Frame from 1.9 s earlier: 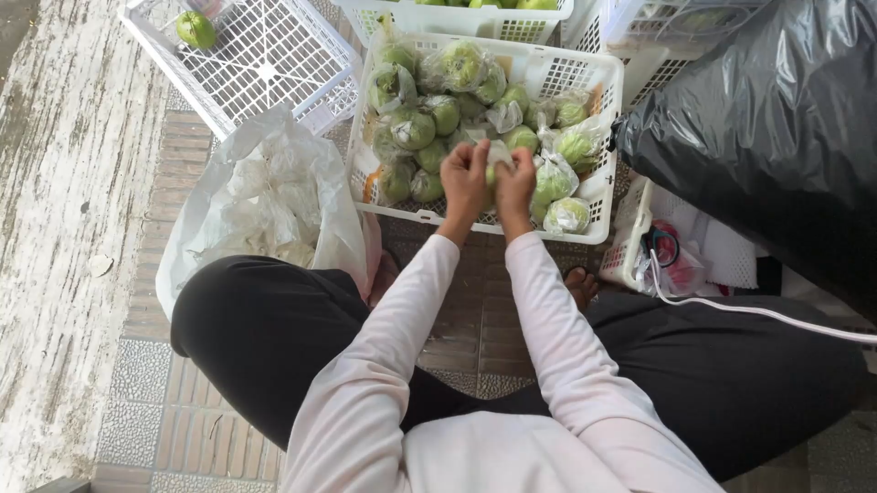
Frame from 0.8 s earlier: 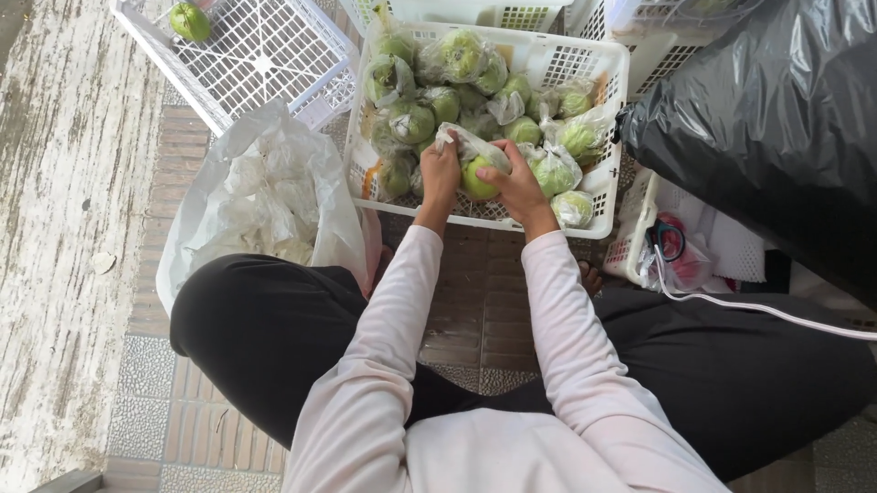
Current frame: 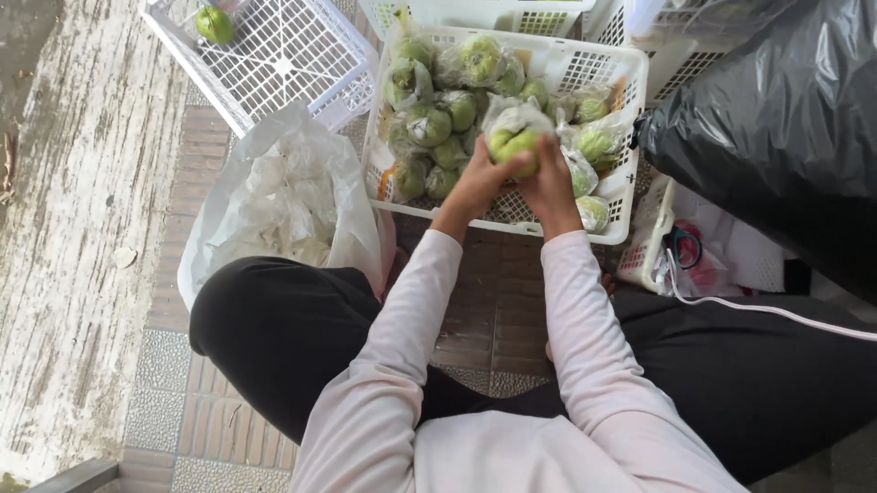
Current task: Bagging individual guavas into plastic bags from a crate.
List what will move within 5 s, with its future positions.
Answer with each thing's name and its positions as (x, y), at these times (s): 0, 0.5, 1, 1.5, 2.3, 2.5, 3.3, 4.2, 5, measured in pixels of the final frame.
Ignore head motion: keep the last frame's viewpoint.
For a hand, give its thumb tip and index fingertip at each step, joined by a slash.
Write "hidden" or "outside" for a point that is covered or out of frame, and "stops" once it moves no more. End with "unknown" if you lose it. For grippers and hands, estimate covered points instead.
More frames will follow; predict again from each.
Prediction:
yellowish guava: (514, 148) (495, 185) (495, 171) (476, 163) (494, 171) (489, 166) (483, 147) (286, 24) (286, 24)
clear plastic wrapper: (514, 116) (513, 145) (518, 155) (504, 159) (557, 161) (551, 167) (521, 192) (483, 163) hidden
left hand: (531, 150)/(501, 125) (515, 203)/(487, 159) (507, 203)/(493, 139) (464, 142)/(480, 130) (480, 148)/(499, 158) (470, 140)/(497, 151) (454, 117)/(486, 132) (477, 207)/(495, 152) (310, 255)/(296, 253)
right hand: (548, 129)/(531, 123) (505, 153)/(528, 191) (499, 166)/(516, 205) (506, 156)/(516, 203) (575, 141)/(573, 138) (511, 147)/(510, 138) (509, 148)/(510, 127) (515, 127)/(475, 137) (582, 182)/(581, 181)

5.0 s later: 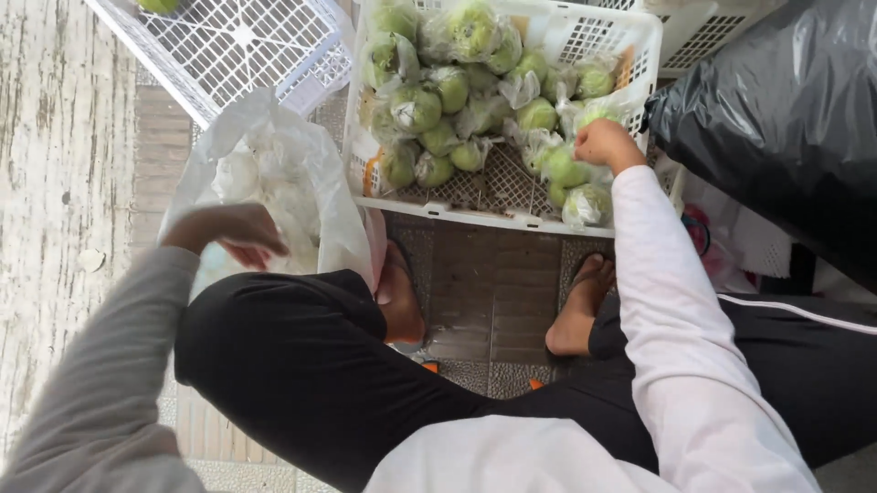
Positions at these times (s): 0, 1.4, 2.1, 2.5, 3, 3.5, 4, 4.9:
green guava: (563, 166) (509, 153) (507, 138) outside hidden hidden hidden hidden
clear plastic wrapper: (548, 151) (524, 124) (553, 143) (492, 27) (398, 17) hidden hidden hidden
green guava: (593, 119) (593, 119) (593, 119) (593, 119) (590, 135) (525, 117) (500, 130) (504, 153)
clear plastic wrapper: (612, 108) (612, 108) (612, 108) (612, 108) (564, 122) (543, 95) (514, 101) (518, 123)
left hand: (288, 255)/(274, 252) (477, 93)/(476, 117) (476, 119)/(515, 130) outside (360, 45)/(349, 35) (264, 262)/(265, 242) (500, 129)/(494, 108) (500, 129)/(497, 122)
right hand: (577, 155)/(576, 153) (540, 132)/(549, 122) (569, 133)/(571, 127) (504, 97)/(513, 71) (569, 140)/(571, 127) (543, 93)/(545, 89) (538, 92)/(533, 103) (549, 108)/(540, 96)

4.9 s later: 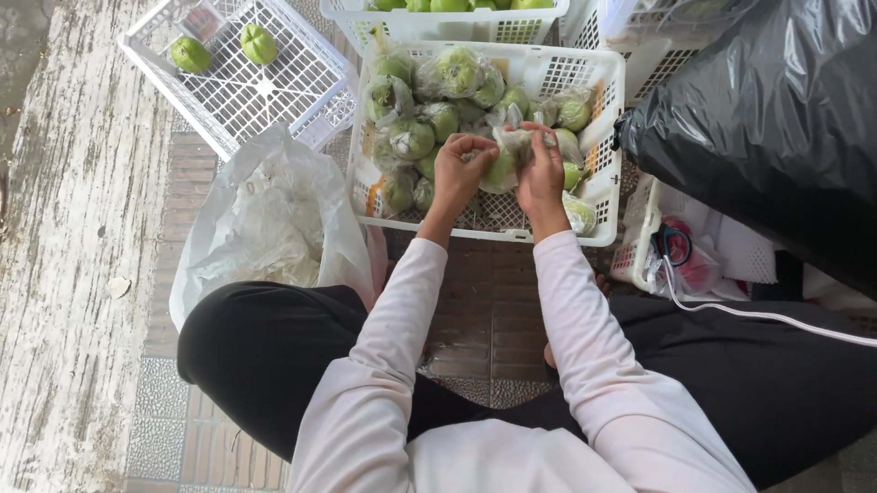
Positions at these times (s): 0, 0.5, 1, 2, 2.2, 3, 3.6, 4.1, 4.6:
green guava: (499, 167) (482, 182) (499, 167) (471, 14) hidden hidden hidden hidden hidden
clear plastic wrapper: (511, 141) (489, 155) (526, 161) hidden hidden hidden hidden hidden hidden
green guava: hidden hidden hidden hidden hidden (496, 149) (520, 141) (505, 133) (508, 118)
clear plastic wrapper: hidden hidden hidden hidden hidden (495, 109) (494, 137) (547, 142) (564, 167)
left hand: (497, 149)/(494, 143) (481, 140)/(481, 147) (460, 123)/(460, 138) outside/(480, 21) unknown
right hand: (539, 129)/(531, 120) (471, 162)/(488, 154) (520, 152)/(525, 154) (520, 187)/(535, 170) (522, 178)/(530, 176) (488, 149)/(493, 145) (558, 124)/(552, 123) (553, 159)/(549, 151) (608, 146)/(599, 143)

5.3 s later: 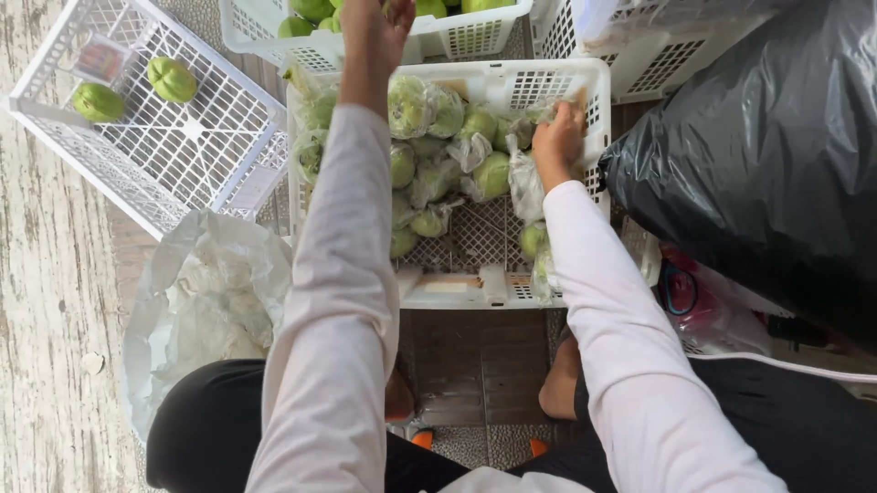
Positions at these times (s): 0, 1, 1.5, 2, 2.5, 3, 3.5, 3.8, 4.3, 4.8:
clear plastic wrapper: (526, 185) (497, 278) (485, 236) (514, 268) (575, 278) (569, 270) (534, 249) (538, 264) (498, 306) (487, 309)
green guava: (559, 123) (480, 203) (493, 186) (496, 221) (491, 275) (419, 129) hidden hidden hidden hidden
clear plastic wrapper: (543, 118) (488, 161) (498, 166) (546, 187) (609, 236) (519, 175) (483, 214) (493, 224) (459, 271) (435, 307)
green guava: (546, 216) (546, 216) (546, 216) (546, 216) (546, 216) (546, 216) (551, 204) (555, 197) (480, 220) (464, 259)
clear plastic wrapper: (532, 174) (532, 174) (532, 174) (532, 174) (532, 174) (537, 163) (541, 154) (576, 132) (499, 158) (476, 181)
right hand: (548, 123)/(557, 107) (480, 184)/(498, 152) (531, 157)/(527, 157) (596, 156)/(580, 169) (752, 164)/(713, 157) (561, 188)/(564, 167) (531, 170)/(538, 161) (561, 141)/(562, 142) (478, 202)/(482, 175) (485, 202)/(481, 181)

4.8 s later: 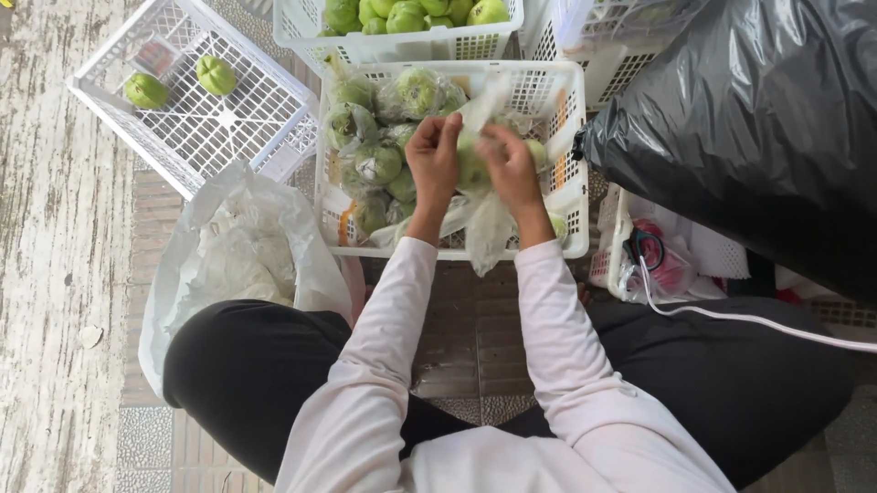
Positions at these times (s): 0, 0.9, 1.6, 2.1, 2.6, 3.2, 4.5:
clear plastic wrapper: (486, 236) (488, 220) (509, 227) (485, 220) (462, 214) (329, 198) hidden
clear plastic wrapper: (445, 222) hidden hidden (475, 188) (466, 196) (314, 189) hidden
green guava: (473, 164) (492, 153) (475, 146) (447, 88) hidden hidden hidden
clear plastic wrapper: (482, 110) (520, 127) (497, 163) (536, 157) (493, 176) (345, 177) hidden
left hand: (461, 116)/(463, 131) (508, 151)/(475, 142) (489, 172)/(485, 109) (427, 75)/(444, 78) (494, 145)/(496, 104) (296, 152)/(299, 146) (236, 278)/(236, 273)
right hand: (487, 139)/(483, 127) (538, 140)/(532, 142) (485, 133)/(497, 159) (557, 143)/(538, 143) (518, 158)/(508, 158) (479, 159)/(480, 147) (542, 137)/(527, 143)

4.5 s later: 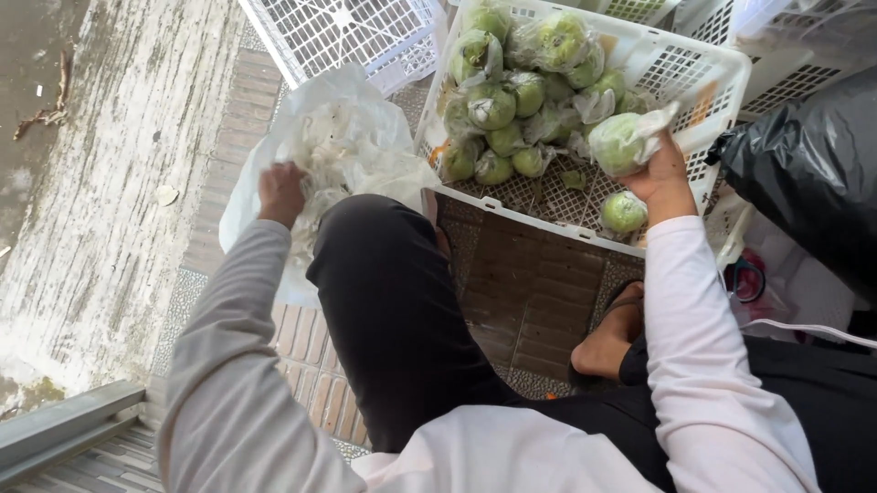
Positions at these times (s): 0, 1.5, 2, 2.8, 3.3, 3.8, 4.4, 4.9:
green guava: (618, 144) (579, 138) (569, 154) (589, 143) (554, 57) hidden hidden hidden
clear plastic wrapper: (647, 129) (612, 120) (599, 129) (647, 126) (652, 183) (624, 191) (590, 201) (577, 198)
green guava in plastic wrap: (649, 133) (649, 133) (649, 133) (649, 133) (649, 133) (628, 150) (630, 119) (593, 133)
left hand: (301, 182)/(302, 177) (599, 104)/(595, 101) (581, 77)/(586, 72) (607, 123)/(573, 118) (527, 36)/(563, 50) unknown
right hand: (657, 116)/(635, 119) (659, 91)/(602, 88) (569, 133)/(585, 114) (656, 114)/(629, 126) (667, 130)/(678, 109) (614, 167)/(641, 144) (631, 129)/(615, 145) (563, 146)/(582, 119)

